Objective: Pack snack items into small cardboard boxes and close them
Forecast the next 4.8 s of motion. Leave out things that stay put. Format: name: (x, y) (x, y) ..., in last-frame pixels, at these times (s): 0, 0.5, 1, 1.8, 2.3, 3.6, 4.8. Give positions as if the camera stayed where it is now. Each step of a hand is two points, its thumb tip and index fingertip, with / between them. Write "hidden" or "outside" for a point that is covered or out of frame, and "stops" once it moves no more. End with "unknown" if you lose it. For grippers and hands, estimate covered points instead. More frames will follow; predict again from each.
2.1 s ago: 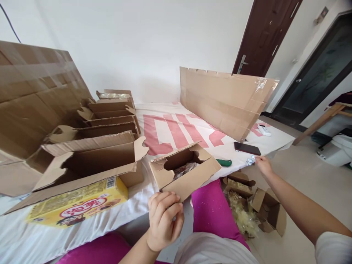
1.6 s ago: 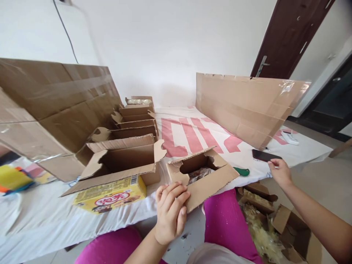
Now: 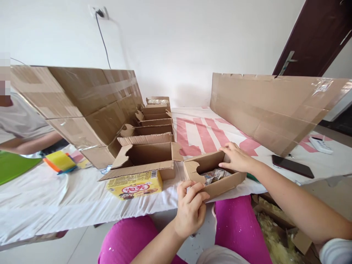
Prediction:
small open cardboard box: (215, 176) (225, 193) (226, 197) (229, 196) (224, 190) (237, 199) (231, 186)
blue snack packet: (216, 176) (223, 182) (223, 186) (217, 186) hidden (254, 168) (254, 168)
left hand: (199, 198)/(208, 197) (206, 206)/(212, 195) (193, 198)/(189, 177) (191, 192)/(190, 178) (186, 190)/(184, 169) (189, 192)/(195, 191) (211, 222)/(201, 234)
right hand: (220, 164)/(219, 150) (240, 172)/(238, 165) (246, 180)/(245, 174) (231, 187)/(220, 179) unknown

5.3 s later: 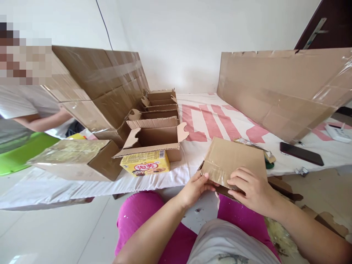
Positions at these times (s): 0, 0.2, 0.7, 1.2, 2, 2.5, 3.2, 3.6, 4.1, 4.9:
small open cardboard box: (235, 167) (237, 166) (238, 166) (238, 165) (230, 165) (215, 154) (218, 159) stops
left hand: (211, 175)/(215, 180) (213, 174)/(216, 176) (212, 177)/(217, 176) (213, 178)/(218, 178) (206, 186)/(213, 170) (197, 172)/(193, 165) (205, 171)/(199, 156) (206, 171)/(199, 156) stops
right hand: (231, 187)/(229, 187) (225, 186)/(223, 180) (220, 180)/(217, 175) (221, 178)/(219, 177) (256, 151)/(255, 146) (264, 155)/(265, 146) (238, 159)/(231, 154) (227, 162)/(221, 164) (221, 162)/(218, 166) (218, 159)/(220, 165)

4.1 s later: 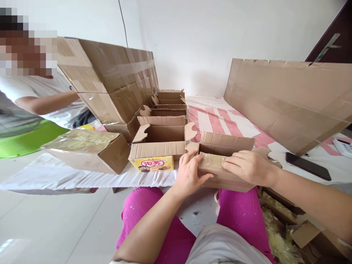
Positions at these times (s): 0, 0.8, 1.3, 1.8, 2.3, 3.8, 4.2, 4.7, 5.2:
right hand: (229, 166)/(225, 170) (227, 162)/(228, 169) (225, 163)/(226, 168) (225, 160)/(226, 167) (233, 160)/(230, 162) (226, 156)/(229, 160) (222, 164)/(220, 160) (220, 155)/(220, 160) (229, 145)/(228, 149)

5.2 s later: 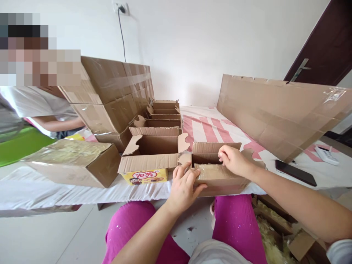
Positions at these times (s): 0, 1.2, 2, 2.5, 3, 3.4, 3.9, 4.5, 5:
small open cardboard box: (217, 170) (221, 169) (223, 167) (222, 169) (221, 170) (227, 171) (228, 175) (229, 132) (207, 142)
left hand: (203, 184)/(200, 173) (202, 182)/(200, 173) (203, 183)/(202, 172) (203, 184)/(203, 174) (203, 185)/(202, 174) (203, 190)/(207, 184) (200, 187)/(203, 186) (199, 181)/(200, 171) (197, 182)/(202, 175)
right hand: (221, 154)/(221, 158) (268, 179)/(267, 174) unknown

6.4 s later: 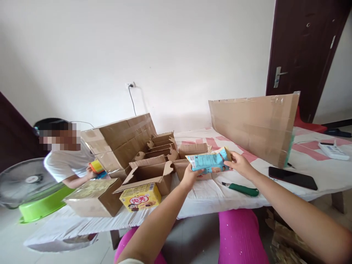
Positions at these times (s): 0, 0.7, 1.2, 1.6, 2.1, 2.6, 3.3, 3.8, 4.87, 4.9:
small open cardboard box: (193, 158) (193, 161) (196, 160) (193, 187) (130, 206) (139, 190) (149, 175) (153, 166) (156, 157) (156, 157)
blue snack packet: (208, 161) (195, 175) (195, 177) (186, 226) (127, 243) (137, 216) (149, 197) (156, 184) (159, 168) (159, 168)
small open cardboard box: (147, 176) (147, 176) (147, 176) (147, 176) (147, 176) (147, 176) (152, 153) (156, 147) (158, 147) (158, 146)
left hand: (206, 168)/(200, 164) (192, 181)/(185, 174) (192, 184)/(185, 174) (181, 232)/(176, 225) (121, 251)/(112, 239) (132, 222)/(126, 214) (144, 201)/(138, 194) (152, 188)/(146, 182) (153, 170)/(149, 170) (152, 170)/(148, 170)
right hand: (222, 161)/(223, 155) (209, 173)/(211, 169) (210, 178)/(211, 173) (212, 214)/(213, 204) (156, 236)/(158, 226) (162, 216)/(162, 205) (167, 195)/(169, 187) (169, 190)/(173, 177) (173, 189)/(174, 183) (173, 189)/(174, 183)

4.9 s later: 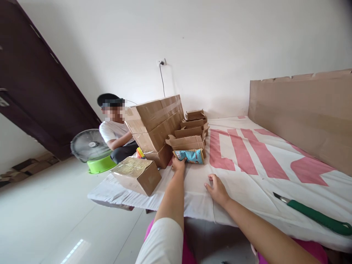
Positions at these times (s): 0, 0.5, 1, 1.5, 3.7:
taped-shut cardboard box: (136, 175) (136, 175) (136, 177) (182, 185) (243, 189)
green utility knife: (313, 215) (313, 215) (313, 215) (313, 215) (235, 177)
left hand: (182, 157)/(178, 156) (182, 170)/(177, 162) (120, 166)/(116, 165) (165, 177)/(158, 175) (218, 197)/(216, 187)
right hand: (207, 184)/(207, 177) (208, 184)/(208, 179) (207, 185)/(206, 180) (219, 242)/(207, 212) (248, 176)/(226, 173)

